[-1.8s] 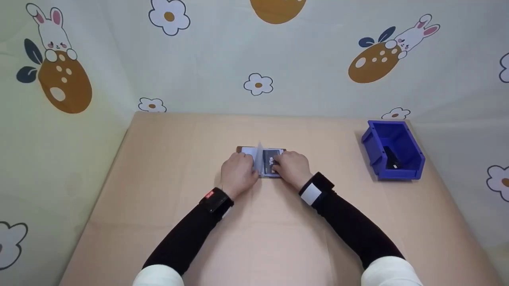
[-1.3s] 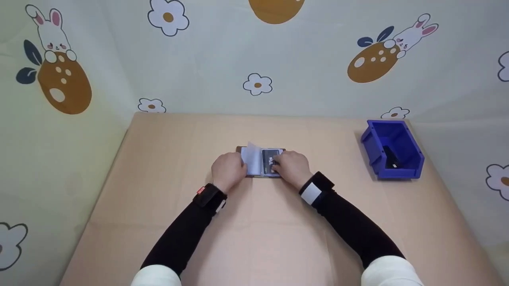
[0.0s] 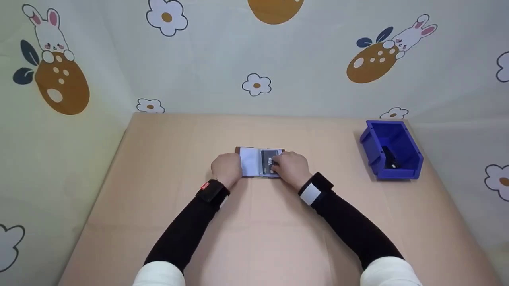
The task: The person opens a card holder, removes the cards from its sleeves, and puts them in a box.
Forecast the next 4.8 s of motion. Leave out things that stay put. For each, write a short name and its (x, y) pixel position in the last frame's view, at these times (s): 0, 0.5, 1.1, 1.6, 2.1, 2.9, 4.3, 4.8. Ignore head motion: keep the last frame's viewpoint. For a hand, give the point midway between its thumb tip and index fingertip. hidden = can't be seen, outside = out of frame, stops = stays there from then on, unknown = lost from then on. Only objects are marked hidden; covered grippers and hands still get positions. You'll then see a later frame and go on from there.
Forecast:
left hand: (232, 169) (232, 169) (232, 171) (232, 170) (232, 170) (232, 170) (256, 169) (258, 169)
right hand: (270, 169) (270, 169) (277, 161) (278, 164) stops

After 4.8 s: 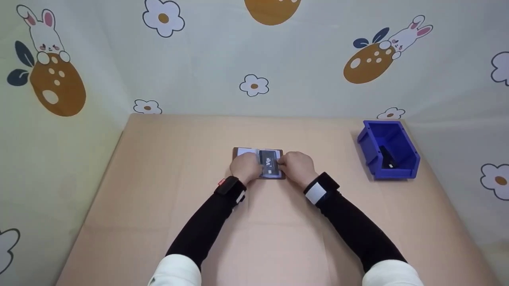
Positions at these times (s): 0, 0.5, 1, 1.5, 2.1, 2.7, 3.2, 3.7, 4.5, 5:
black VIP card: (268, 162) (267, 162) (259, 162) (254, 161) (252, 147) (253, 138) (252, 137) (262, 140) (267, 144) (269, 143)
left hand: (256, 170) (253, 170) (244, 169) (239, 166) (235, 156) (233, 150) (237, 149) (246, 152) stops
right hand: (274, 168) (274, 167) (275, 167) (275, 168) (275, 167) (275, 167) (277, 155) (272, 146) (271, 147) (276, 146)

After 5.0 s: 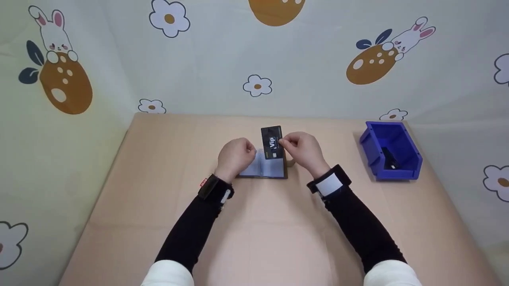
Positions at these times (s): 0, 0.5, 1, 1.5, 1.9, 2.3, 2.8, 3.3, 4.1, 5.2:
black VIP card: (272, 142) (297, 141) (341, 132) (392, 134) (390, 158) stops
left hand: (250, 155) (236, 165) stops
right hand: (279, 146) (302, 143) (348, 135) (401, 136) (409, 145) (393, 138) (324, 144) (283, 163) (278, 165) (266, 166)

